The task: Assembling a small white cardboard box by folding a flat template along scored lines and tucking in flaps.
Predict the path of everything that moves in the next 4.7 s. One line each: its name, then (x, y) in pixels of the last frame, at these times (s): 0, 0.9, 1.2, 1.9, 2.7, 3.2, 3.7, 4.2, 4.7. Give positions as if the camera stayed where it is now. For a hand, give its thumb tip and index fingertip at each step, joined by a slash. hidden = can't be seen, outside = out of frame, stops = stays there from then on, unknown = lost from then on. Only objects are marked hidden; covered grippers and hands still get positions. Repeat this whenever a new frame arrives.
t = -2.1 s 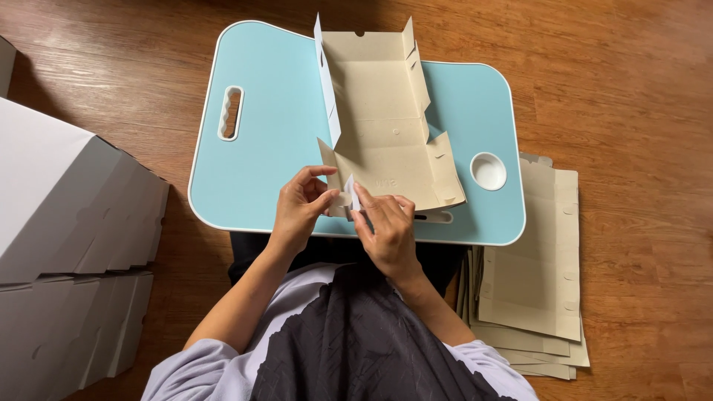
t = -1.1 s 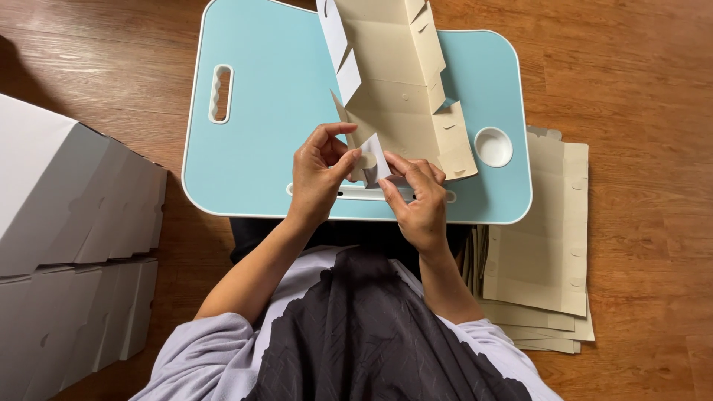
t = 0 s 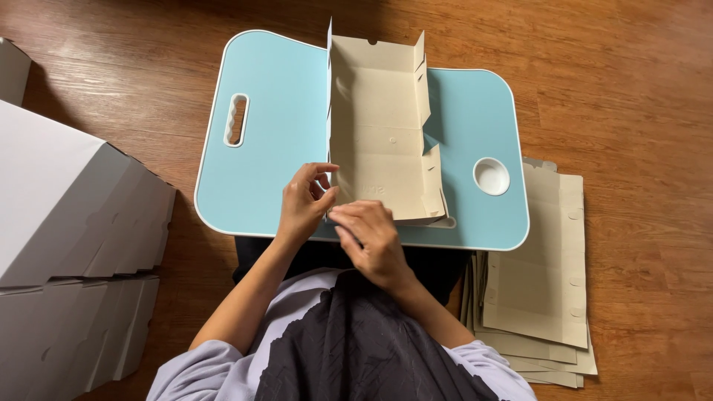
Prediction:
small white cardboard box: (382, 134) (389, 135) (380, 130) (372, 128) (371, 132) (368, 130) (372, 128) (374, 127) (375, 136)
left hand: (337, 190)/(335, 169) (378, 123)/(384, 120) (430, 112)/(411, 115) (406, 144)/(418, 134) (404, 160)/(411, 152) (405, 164)/(411, 155) (407, 171)/(414, 160) (416, 177)/(417, 174) (330, 136)/(339, 103)
right hand: (336, 226)/(328, 216) (450, 153)/(448, 145) (432, 153)/(440, 174) (428, 158)/(426, 170) (424, 156)/(425, 164) (415, 158)/(419, 167) (421, 154)/(422, 167) (428, 155)/(426, 156) (425, 159)/(427, 155)

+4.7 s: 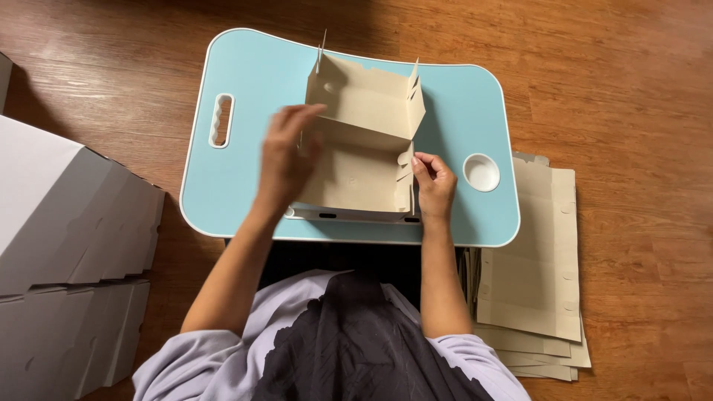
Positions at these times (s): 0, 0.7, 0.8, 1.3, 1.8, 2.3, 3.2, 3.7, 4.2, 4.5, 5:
small white cardboard box: (362, 136) (369, 136) (369, 136) (367, 136) (372, 138) (379, 143) (385, 141) (383, 148) (381, 151) (380, 149) (377, 145)
left hand: (315, 138)/(322, 104) (312, 158)/(303, 130) (313, 159)/(305, 130) (303, 148)/(296, 126) (306, 154)/(307, 132) (337, 152)/(333, 128) (344, 157)/(336, 134) (336, 152)/(331, 131) (305, 126)/(292, 109) (324, 120)/(309, 107) (339, 136)/(319, 96)
right hand: (413, 158)/(415, 154) (317, 124)/(315, 100) (311, 128)/(305, 108) (315, 149)/(317, 151) (329, 151)/(320, 144) (358, 164)/(359, 140) (352, 165)/(352, 150) (337, 173)/(333, 151) (474, 121)/(475, 109) (448, 113)/(442, 106) (438, 116)/(433, 102)

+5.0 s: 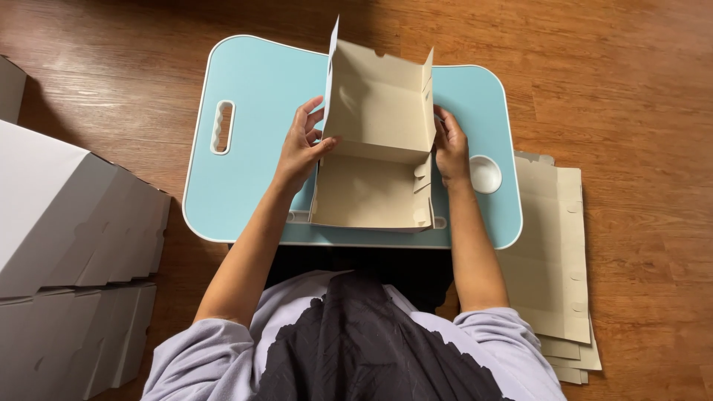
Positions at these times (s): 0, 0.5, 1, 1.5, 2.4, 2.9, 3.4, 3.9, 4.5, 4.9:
small white cardboard box: (377, 147) (380, 137) (382, 137) (386, 134) (362, 152) (359, 153) (354, 148) stops
left hand: (339, 139)/(319, 100) (335, 139)/(322, 94) (340, 143)/(324, 92) (355, 155)/(349, 114) (420, 170)/(425, 174) (411, 173)/(418, 180) (408, 172)/(413, 179) (406, 172)/(415, 177) (409, 174)/(415, 182) (413, 179)/(418, 183)
right hand: (437, 117)/(432, 103) (439, 136)/(449, 92) (435, 143)/(458, 84) (412, 165)/(456, 113) (427, 185)/(448, 159) (432, 184)/(429, 188) (427, 189)/(426, 182) (418, 185)/(425, 179) stops

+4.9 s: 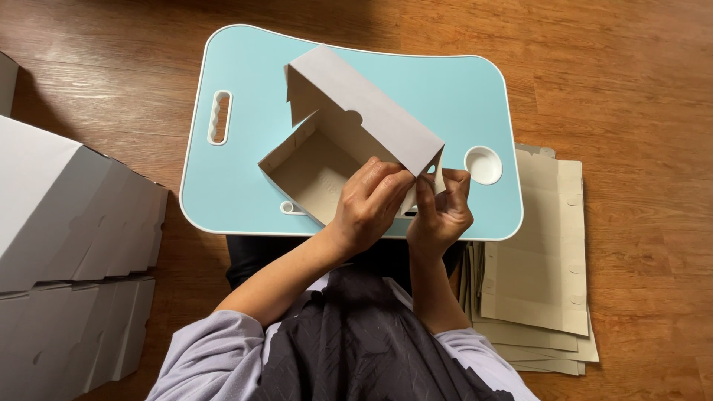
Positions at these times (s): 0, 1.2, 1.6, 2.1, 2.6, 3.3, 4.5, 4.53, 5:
small white cardboard box: (351, 140) (347, 147) (346, 143) (370, 149) (375, 159) (387, 170) (398, 165) stops
left hand: (411, 175)/(416, 178) (410, 177)/(416, 181) (407, 178)/(418, 173) (351, 192)/(356, 165) (319, 147)/(300, 107) (338, 180)/(340, 183) (352, 183)/(343, 196) (352, 183)/(343, 196) (345, 180)/(342, 191)
right hand: (421, 178)/(425, 172) (422, 185)/(421, 183) (415, 181)/(421, 177) (436, 170)/(460, 151) (458, 171)/(471, 162) (377, 196)/(376, 183) (362, 196)/(363, 195) (369, 200)/(367, 200) (365, 196)/(370, 197)

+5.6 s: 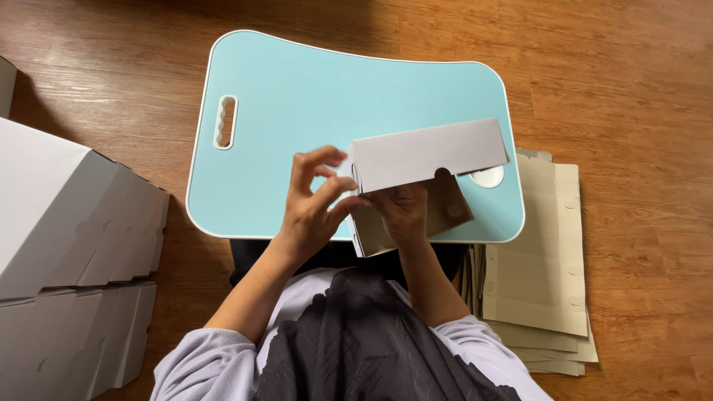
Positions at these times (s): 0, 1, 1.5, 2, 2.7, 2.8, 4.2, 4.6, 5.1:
small white cardboard box: (414, 178) (385, 154) (374, 124) (371, 126) (374, 131) (375, 130) (365, 144) stops
left hand: (369, 195)/(352, 188) (320, 117)/(313, 137) (312, 104)/(302, 70) (313, 104)/(314, 89) (315, 107)/(320, 96) (312, 108)/(319, 97) (300, 113)/(321, 86) (292, 117)/(319, 86) (280, 106)/(273, 79)
right hand: (368, 187)/(366, 190) (419, 147)/(420, 132) (422, 117)/(420, 123) (427, 121)/(428, 123) (433, 125)/(434, 132) (432, 122)/(433, 131) (411, 141)/(415, 103) (434, 140)/(416, 101) (456, 120)/(468, 91)

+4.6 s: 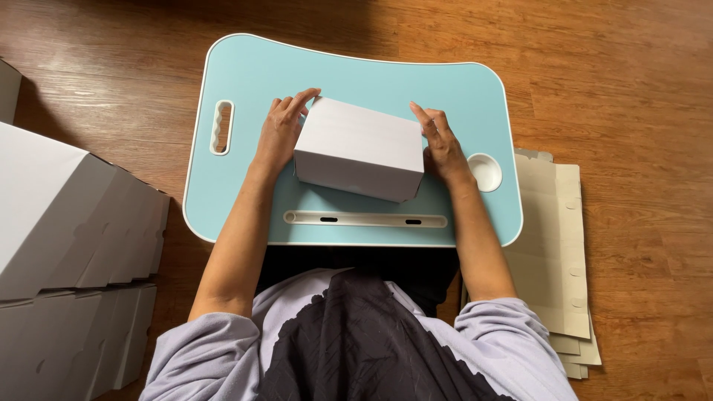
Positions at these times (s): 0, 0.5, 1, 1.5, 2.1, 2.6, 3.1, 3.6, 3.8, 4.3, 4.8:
left hand: (290, 121)/(316, 91) (277, 111)/(269, 84) (328, 184)/(327, 151) (348, 194)/(370, 163) (398, 180)/(421, 164) (411, 181)/(431, 159) (414, 182)/(432, 160) (434, 170)/(438, 138) (423, 176)/(439, 153) (401, 188)/(429, 170) (411, 188)/(432, 171)
right hand: (431, 143)/(413, 104) (452, 123)/(464, 94) (390, 193)/(409, 161) (402, 202)/(449, 167) (415, 195)/(423, 193) (419, 195)/(419, 190) (422, 196)/(422, 185) (428, 197)/(434, 187) (429, 197)/(434, 187) (426, 192)/(429, 184) (419, 196)/(416, 192)

